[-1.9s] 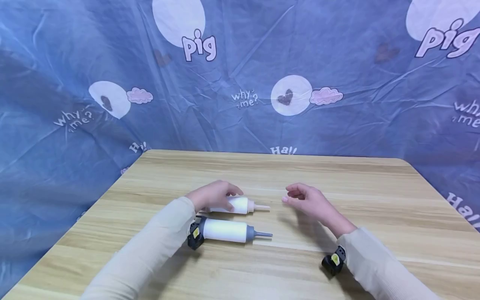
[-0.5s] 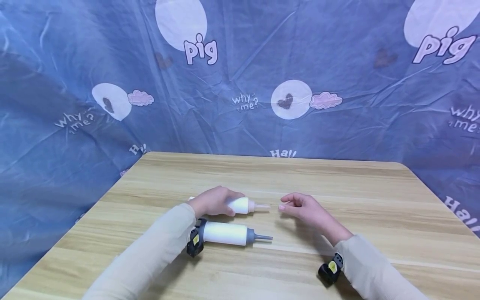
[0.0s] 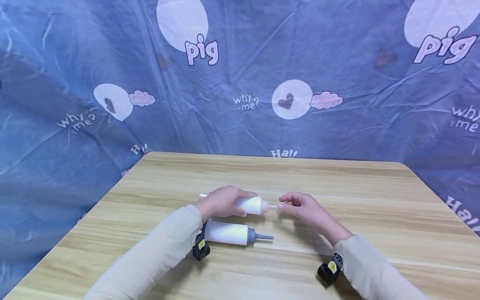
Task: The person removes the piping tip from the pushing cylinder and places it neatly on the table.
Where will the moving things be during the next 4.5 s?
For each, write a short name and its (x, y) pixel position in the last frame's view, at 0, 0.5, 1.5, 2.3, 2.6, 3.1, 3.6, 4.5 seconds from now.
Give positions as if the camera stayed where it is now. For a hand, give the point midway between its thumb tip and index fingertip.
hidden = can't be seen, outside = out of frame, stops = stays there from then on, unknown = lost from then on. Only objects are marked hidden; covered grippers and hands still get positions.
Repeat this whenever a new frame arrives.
white piping cylinder with pink trim: (241, 204) (249, 205) (256, 207) (256, 206) (255, 206) (257, 205) (256, 203) (253, 209)
pink screw ring: (264, 206) (273, 208) (282, 209) (284, 209) (284, 210) (285, 209) (284, 205) (281, 212)
pink piping tip: (273, 207) hidden hidden (295, 212) stops
left hand: (256, 207) (265, 209) (273, 210) (274, 210) (273, 212) (274, 211) (275, 207) (271, 214)
right hand: (284, 205) (281, 208) (284, 212) (285, 214) (285, 215) (286, 214) (289, 206) (285, 218)

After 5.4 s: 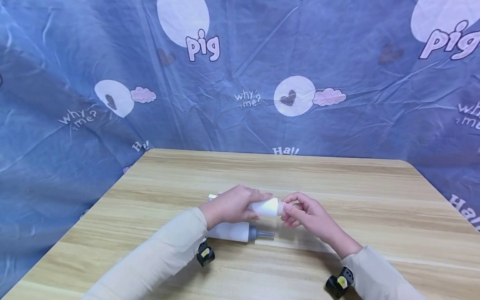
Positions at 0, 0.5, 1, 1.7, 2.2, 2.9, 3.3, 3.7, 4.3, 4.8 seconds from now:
white piping cylinder with pink trim: (253, 204) (253, 205) (253, 205) (253, 205) (253, 205) (253, 205) (250, 205) (241, 200) (230, 203) (228, 205)
left hand: (272, 210) (271, 209) (271, 209) (272, 210) (271, 210) (271, 209) (268, 208) (257, 204) (246, 206) (244, 209)

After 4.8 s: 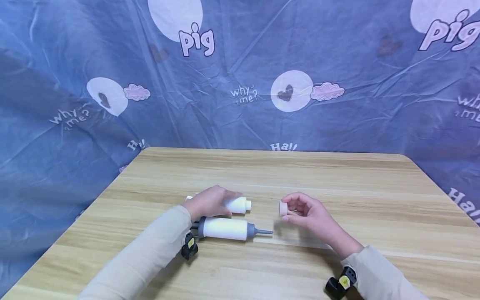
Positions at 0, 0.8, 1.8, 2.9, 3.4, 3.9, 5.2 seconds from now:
pink screw ring: (283, 209) (283, 211) (280, 210) (278, 210) (271, 206) (268, 206) (271, 211)
pink piping tip: (293, 212) (292, 215) (289, 214) hidden (280, 212) (279, 210) (266, 210)
left hand: (242, 207) (241, 206) (269, 205) (283, 212) (276, 207) (272, 207) (276, 211)

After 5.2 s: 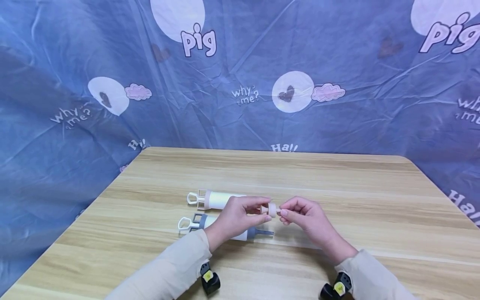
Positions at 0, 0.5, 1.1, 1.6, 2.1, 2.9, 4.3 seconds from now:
pink screw ring: (272, 210) (274, 211) (273, 211) (274, 211) (277, 211) (298, 205) (330, 199)
pink piping tip: (267, 209) (265, 210) (264, 210) (264, 210) (267, 210) (283, 204) (302, 200)
left hand: (277, 211) (278, 211) (277, 212) (278, 212) (281, 213) (290, 206) (306, 203)
right hand: (286, 214) (285, 216) (285, 214) (282, 214) (282, 214) (304, 204) (333, 197)

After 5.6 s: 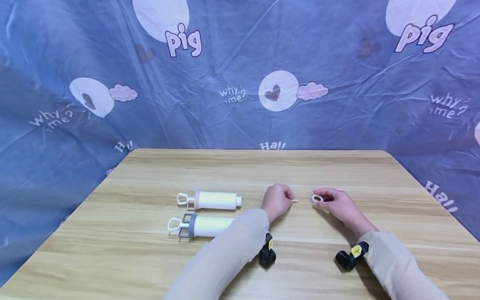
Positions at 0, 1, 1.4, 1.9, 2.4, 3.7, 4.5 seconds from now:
white piping cylinder with gray nozzle: (211, 227) (211, 227) (211, 227) (211, 227) (211, 227) (216, 221) (221, 215)
left hand: (298, 203) (291, 190) (269, 191) (239, 205) (230, 222) (236, 230) (249, 225)
right hand: (320, 200) (325, 184) (315, 183) (303, 184) (299, 190) (286, 198) (266, 217)

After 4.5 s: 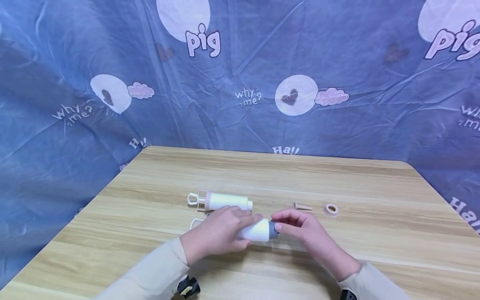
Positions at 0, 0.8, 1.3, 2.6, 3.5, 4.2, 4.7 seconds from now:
white piping cylinder with gray nozzle: (247, 229) (252, 231) (254, 237) (251, 233) stops
left hand: (262, 232) (267, 234) (268, 240) (264, 236) (265, 237) (264, 234) (262, 234)
right hand: (279, 224) (280, 237) (285, 245) (281, 232) (280, 240) (278, 232) (279, 229)

